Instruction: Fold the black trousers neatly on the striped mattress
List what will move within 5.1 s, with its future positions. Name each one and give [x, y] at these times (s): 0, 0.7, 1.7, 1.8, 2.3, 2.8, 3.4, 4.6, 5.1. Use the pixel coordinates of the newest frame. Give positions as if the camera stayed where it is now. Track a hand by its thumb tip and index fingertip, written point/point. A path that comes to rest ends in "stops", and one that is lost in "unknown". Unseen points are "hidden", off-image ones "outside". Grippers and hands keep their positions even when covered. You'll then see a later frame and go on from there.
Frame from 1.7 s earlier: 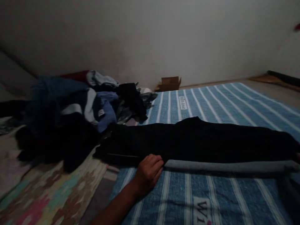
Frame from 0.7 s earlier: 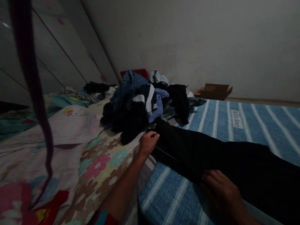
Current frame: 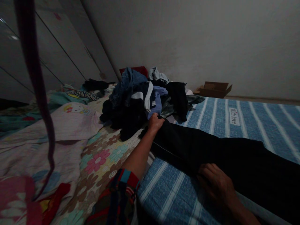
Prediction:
left hand: [163, 119]/[158, 115] [155, 123]/[155, 121] [149, 136]/[146, 127] [148, 137]/[146, 128] [149, 134]/[147, 128] [159, 122]/[156, 117] [160, 120]/[159, 114] [149, 131]/[145, 126] [159, 150]/[156, 145]
right hand: [201, 176]/[198, 176] [202, 176]/[200, 178] [205, 179]/[202, 179] [205, 178]/[202, 178] [204, 177]/[202, 178] [208, 167]/[208, 164] [208, 168]/[206, 163] [204, 174]/[200, 168] [206, 171]/[203, 166]

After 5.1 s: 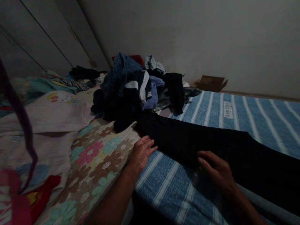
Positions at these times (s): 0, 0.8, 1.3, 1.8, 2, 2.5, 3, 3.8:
black trousers: [221, 149] [227, 143] [227, 140] [227, 141] [228, 145] [227, 149] [228, 150] [224, 150]
left hand: [154, 142]/[151, 136] [191, 161]/[187, 156] [198, 158]/[188, 156] [196, 156]/[189, 156] [196, 157]/[189, 156] [195, 157]/[190, 158] [183, 151]/[178, 151] [169, 145]/[163, 147]
right hand: [199, 160]/[197, 156] [213, 154]/[208, 156] [216, 149]/[213, 151] [215, 150]/[211, 152] [206, 163]/[204, 163] [205, 167]/[199, 160] [207, 168]/[199, 161] [209, 175]/[199, 166]

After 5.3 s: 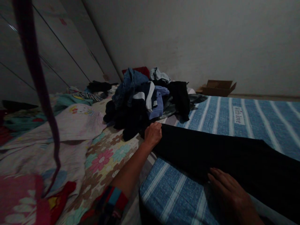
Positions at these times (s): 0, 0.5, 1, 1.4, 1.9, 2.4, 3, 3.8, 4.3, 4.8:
black trousers: [232, 159] [232, 159] [232, 159] [233, 159] [233, 159] [233, 160] [233, 160] [233, 158] [243, 160] [246, 160]
left hand: [160, 130]/[161, 130] [150, 129]/[153, 127] [142, 137]/[141, 134] [143, 138]/[141, 134] [142, 137]/[141, 134] [144, 136]/[142, 133] [141, 137]/[141, 133] [180, 141]/[174, 132] [191, 150]/[192, 143] [205, 165]/[209, 163]
right hand: [219, 189]/[207, 178] [221, 189]/[208, 179] [219, 188]/[209, 178] [218, 188]/[208, 177] [220, 187]/[209, 177] [219, 186]/[209, 177] [219, 187]/[209, 177] [218, 187]/[208, 177] [217, 180]/[207, 172] [214, 177]/[206, 170]

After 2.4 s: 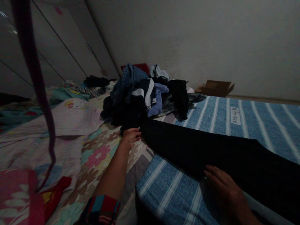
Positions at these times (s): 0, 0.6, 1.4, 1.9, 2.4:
black trousers: [229, 157] [228, 157] [228, 156] [238, 158] [241, 158]
left hand: [142, 133]/[140, 131] [139, 134]/[139, 130] [178, 139]/[172, 130] [188, 148]/[190, 141] [201, 162]/[205, 161]
right hand: [214, 183]/[204, 174] [214, 183]/[204, 174] [213, 184]/[203, 174] [212, 177]/[203, 170] [210, 174]/[202, 168]

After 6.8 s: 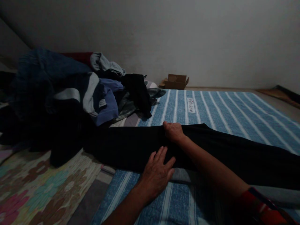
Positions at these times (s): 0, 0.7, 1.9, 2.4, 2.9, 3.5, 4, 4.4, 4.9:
black trousers: [193, 149] [195, 148] [196, 149] [196, 149] [196, 147] [197, 145] [198, 142] [194, 140] [194, 139]
left hand: [172, 170]/[175, 159] [169, 165]/[173, 157] [186, 165]/[191, 160] [186, 166]/[191, 160] [186, 166]/[192, 159] [186, 161]/[191, 155] [219, 161]/[222, 158] [222, 162]/[223, 151] [221, 163]/[223, 151]
right hand: [167, 129]/[165, 127] [174, 137]/[174, 137] [198, 126]/[198, 127] [196, 127]/[195, 127] unknown

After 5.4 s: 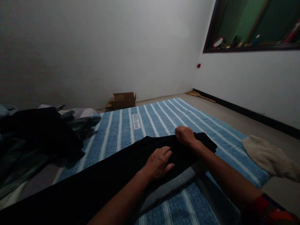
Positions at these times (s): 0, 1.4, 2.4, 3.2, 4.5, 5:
black trousers: [143, 162] [143, 162] [146, 169] [143, 169] [144, 167] [144, 167]
left hand: [172, 167]/[173, 154] [177, 162]/[171, 146] [153, 141]/[155, 139] [144, 139]/[144, 142] [145, 137]/[148, 138] [146, 137]/[149, 136]
right hand: [176, 132]/[177, 134] [181, 147]/[181, 147] [159, 148]/[161, 150] [154, 144]/[154, 147] [154, 144]/[153, 139] [154, 144]/[153, 141]

